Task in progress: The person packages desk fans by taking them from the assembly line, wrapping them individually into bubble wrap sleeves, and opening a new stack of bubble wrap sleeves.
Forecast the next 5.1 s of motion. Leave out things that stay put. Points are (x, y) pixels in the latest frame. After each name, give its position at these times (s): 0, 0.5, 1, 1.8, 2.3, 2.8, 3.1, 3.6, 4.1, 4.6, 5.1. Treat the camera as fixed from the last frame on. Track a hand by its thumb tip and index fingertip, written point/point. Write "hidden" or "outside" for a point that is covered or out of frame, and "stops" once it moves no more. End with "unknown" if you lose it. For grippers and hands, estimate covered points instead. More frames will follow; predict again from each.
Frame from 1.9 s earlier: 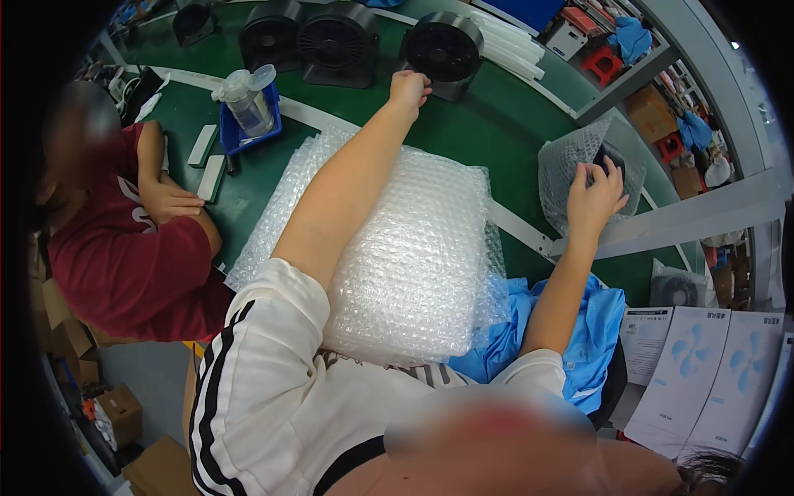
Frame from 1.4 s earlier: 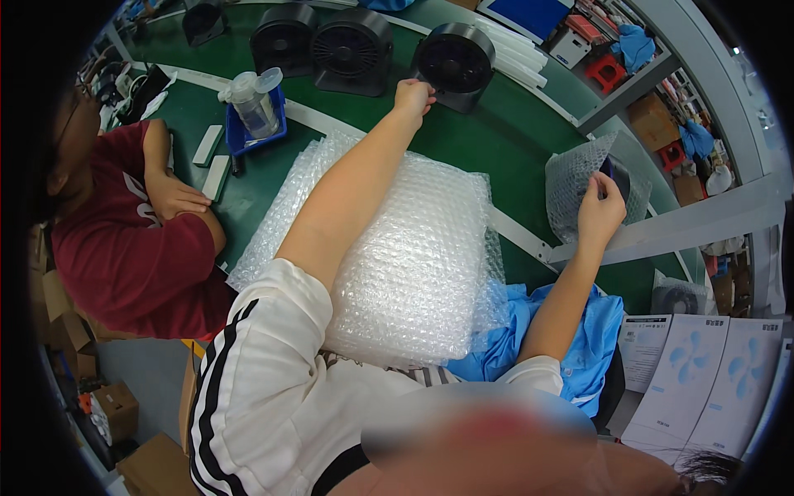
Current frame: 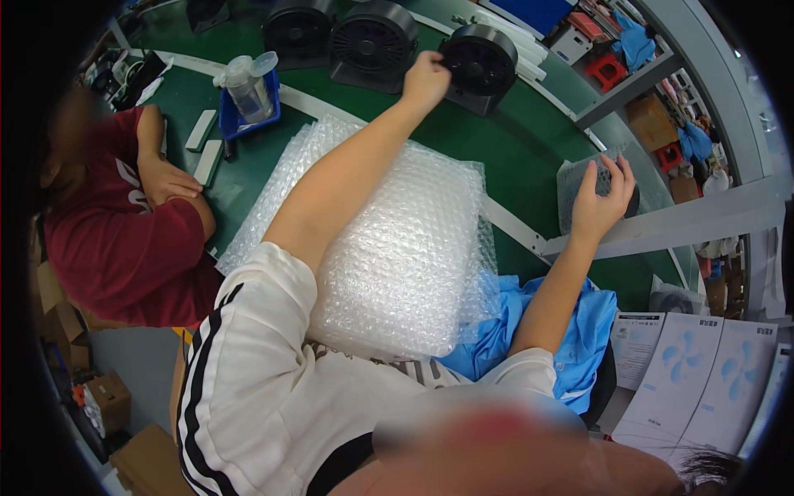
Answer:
black desk fan with purple rim: (478, 64) (483, 73) (491, 100) (589, 149) (602, 184) (556, 191) (545, 135) (576, 177) (570, 169) (626, 204) (626, 204)
black desk fan with purple rim: (373, 46) (373, 46) (373, 46) (373, 46) (373, 46) (373, 46) (373, 46) (373, 46) (446, 78) (568, 143) (588, 171)
bubble wrap sleeve: hidden hidden hidden (399, 219) (397, 224) (448, 169) (508, 153) (574, 165) (568, 160) (630, 196) (630, 196)
bubble wrap sleeve: hidden hidden hidden hidden hidden hidden hidden hidden hidden (393, 246) (389, 224)
left hand: (445, 74)/(439, 59) (509, 75)/(508, 48) (469, 108)/(500, 69) (459, 266)/(480, 248) (418, 247)/(390, 229) (493, 57)/(498, 58) (591, 257)/(600, 246) (494, 153)/(512, 126) (437, 78)/(441, 32) (541, 166)/(578, 167) (422, 265)/(424, 235)
right hand: (593, 165)/(603, 158) (620, 177)/(623, 172) (585, 157)/(581, 159) (635, 174)/(627, 148) (662, 213)/(663, 179) (595, 191)/(637, 169) (611, 187)/(600, 159) (585, 163)/(611, 157) (566, 151)/(581, 142) (582, 146)/(548, 125) (639, 182)/(628, 153)

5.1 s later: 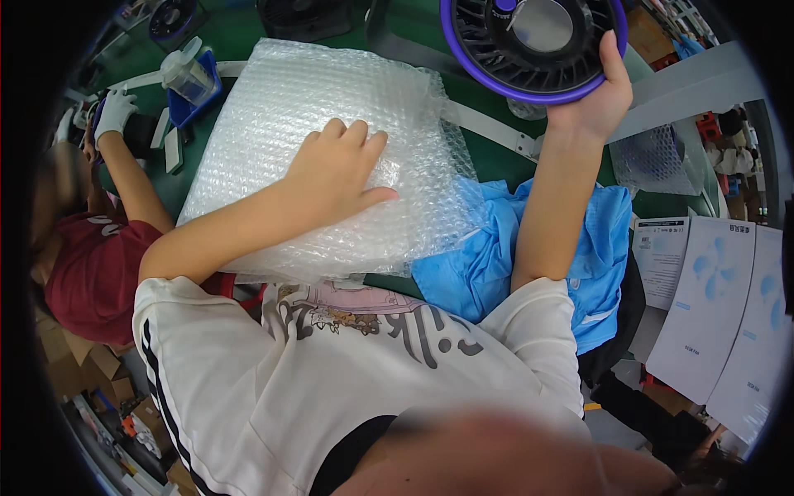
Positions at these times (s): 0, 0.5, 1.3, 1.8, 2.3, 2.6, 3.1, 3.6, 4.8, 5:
black desk fan with purple rim: (533, 27) (484, 32) (454, 17) (415, 26) (525, 65) (520, 47) (518, 103) (518, 103) hidden hidden
black desk fan with purple rim: (304, 12) (304, 12) (304, 12) (304, 12) (352, 1) outside outside (549, 20) (470, 9) (529, 27)
bubble wrap sleeve: (329, 149) (335, 108) (354, 25) (436, 19) (531, 54) (530, 45) (510, 98) (510, 98) hidden hidden
bubble wrap sleeve: hidden hidden hidden hidden hidden (318, 168) (318, 168) (317, 136) outside (527, 17)
left hand: (380, 184)/(375, 151) (330, 39)/(338, 32) (540, 89)/(555, 81) (543, 154)/(542, 147) (336, 11)/outside (367, 11)/outside (398, 69)/(439, 46) (343, 102)/(344, 100) (586, 122)/(599, 106) (462, 108)/(475, 79)
right hand: (611, 39)/(590, 13) (588, 51)/(618, 21) (584, 44)/(588, 22) (542, 52)/(563, 33) (529, 44)/(551, 27) (514, 24)/(520, 18) (550, 22)/(531, 6) (621, 50)/(622, 28) (550, 46)/(560, 32) (554, 34)/(591, 34)

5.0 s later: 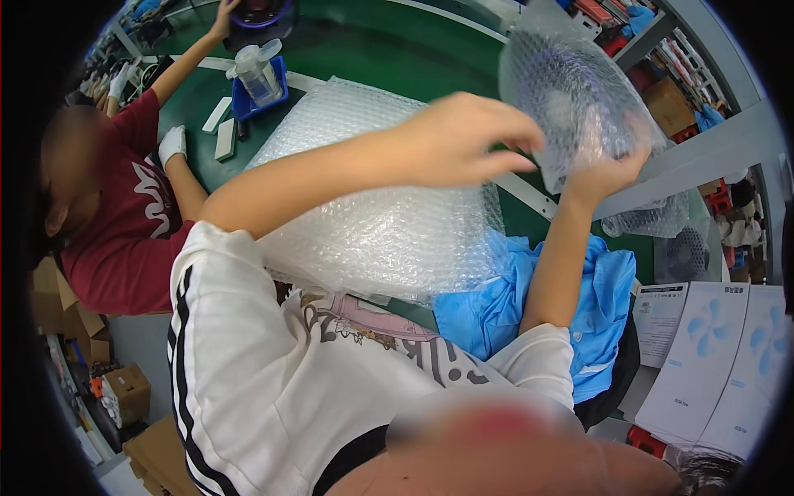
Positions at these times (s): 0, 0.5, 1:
black desk fan with purple rim: (573, 105) (573, 132) (576, 139)
bubble wrap sleeve: (573, 97) (571, 129) (577, 139)
left hand: (514, 168)/(527, 147) (308, 137)/(302, 111) (258, 169)/(278, 189)
right hand: (592, 114)/(621, 116) (566, 108)/(576, 102) (451, 150)/(457, 159)

